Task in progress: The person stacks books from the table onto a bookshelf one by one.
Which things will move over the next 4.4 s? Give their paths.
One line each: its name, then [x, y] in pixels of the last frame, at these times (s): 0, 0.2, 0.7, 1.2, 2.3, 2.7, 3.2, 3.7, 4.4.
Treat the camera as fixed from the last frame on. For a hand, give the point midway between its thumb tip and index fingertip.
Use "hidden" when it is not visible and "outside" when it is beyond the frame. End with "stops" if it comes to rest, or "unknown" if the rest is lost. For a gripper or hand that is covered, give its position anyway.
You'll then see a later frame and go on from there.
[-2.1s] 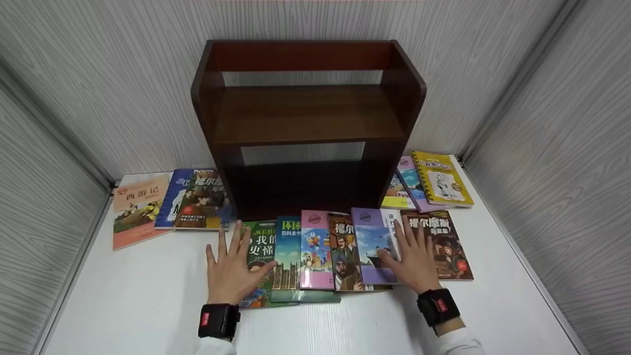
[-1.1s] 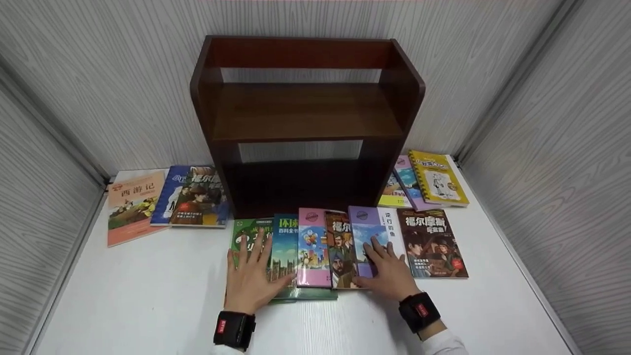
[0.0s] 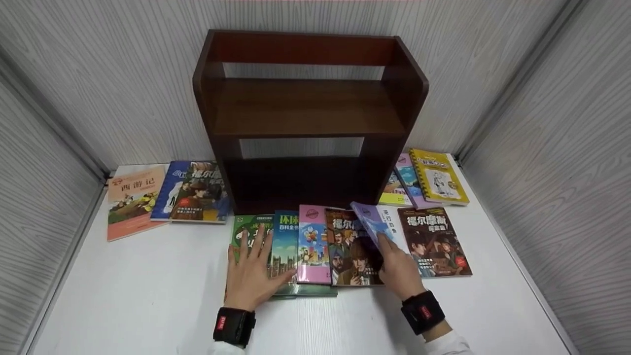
purple and white book: [381, 241] [382, 229] [350, 227] [330, 251] [326, 239] [326, 236] [325, 207] [323, 157] [320, 131]
left hand: [280, 246] [280, 242] [280, 230] [281, 223] [277, 231] [283, 234] [279, 212] [275, 164] [277, 134]
right hand: [380, 243] [389, 234] [371, 240] [342, 260] [369, 245] [366, 239] [369, 211] [369, 163] [354, 138]

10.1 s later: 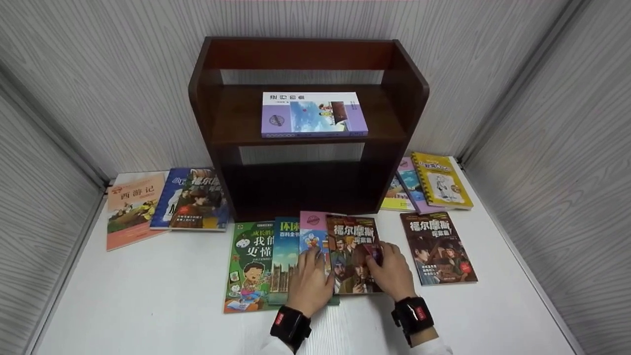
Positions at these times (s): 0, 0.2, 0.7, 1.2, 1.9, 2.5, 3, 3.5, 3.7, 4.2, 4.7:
brown Sherlock Holmes book: [356, 253] [356, 253] [356, 253] [353, 250] [337, 224] [330, 220] [325, 235] [328, 245] [331, 246] [314, 234] [312, 229]
left hand: [324, 257] [327, 260] [331, 260] [330, 250] [308, 239] [297, 237] [278, 226] [287, 240] [284, 239] [269, 238] [268, 235]
right hand: [370, 243] [368, 252] [368, 248] [363, 248] [355, 242] [357, 236] [363, 234] [364, 228] [368, 221] [364, 226] [353, 237]

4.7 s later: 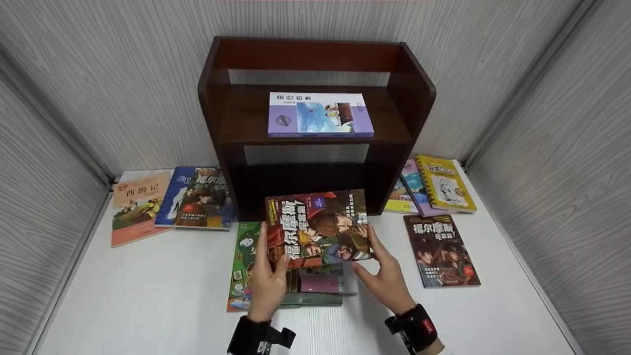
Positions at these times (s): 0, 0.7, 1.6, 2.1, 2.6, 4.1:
brown Sherlock Holmes book: [317, 229] [318, 222] [313, 207] [311, 196] [309, 187] [307, 178]
left hand: [273, 235] [284, 228] [288, 212] [286, 204] [281, 201] [279, 209]
right hand: [357, 238] [353, 232] [345, 215] [339, 206] stops

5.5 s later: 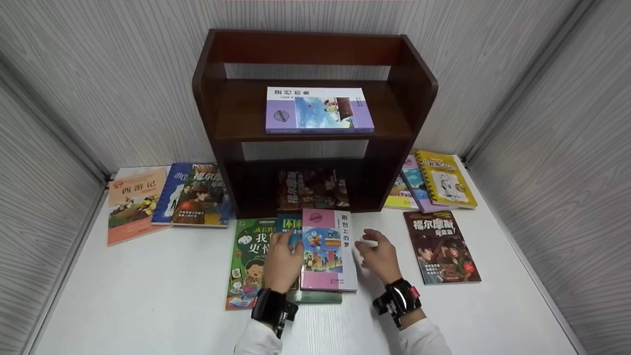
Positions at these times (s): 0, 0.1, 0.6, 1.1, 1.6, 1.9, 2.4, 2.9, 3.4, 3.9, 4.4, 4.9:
pink and white book: [328, 248] [328, 248] [329, 249] [330, 247] [332, 240] [333, 229] [333, 224] [334, 228] [336, 244] [334, 260] [325, 245] [322, 238]
left hand: [295, 230] [297, 238] [302, 251] [307, 248] [310, 240] [307, 237] [304, 235] [294, 232] [290, 234] [294, 240] [280, 235] [275, 233]
right hand: [357, 231] [355, 236] [348, 247] [348, 248] [348, 243] [350, 239] [352, 234] [367, 229] [367, 231] [360, 237] [374, 223] [360, 237]

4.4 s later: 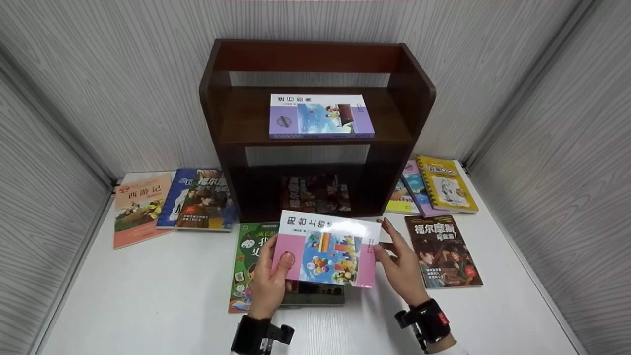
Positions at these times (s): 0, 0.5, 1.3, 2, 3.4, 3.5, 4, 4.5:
pink and white book: [326, 248] [323, 241] [328, 238] [331, 191] [324, 125] [324, 125] [322, 114] [322, 115]
left hand: [282, 238] [278, 236] [288, 238] [286, 197] [280, 127] [281, 128] [273, 121] [270, 123]
right hand: [375, 226] [361, 240] [363, 242] [374, 199] [362, 127] [365, 128] [370, 123] [370, 123]

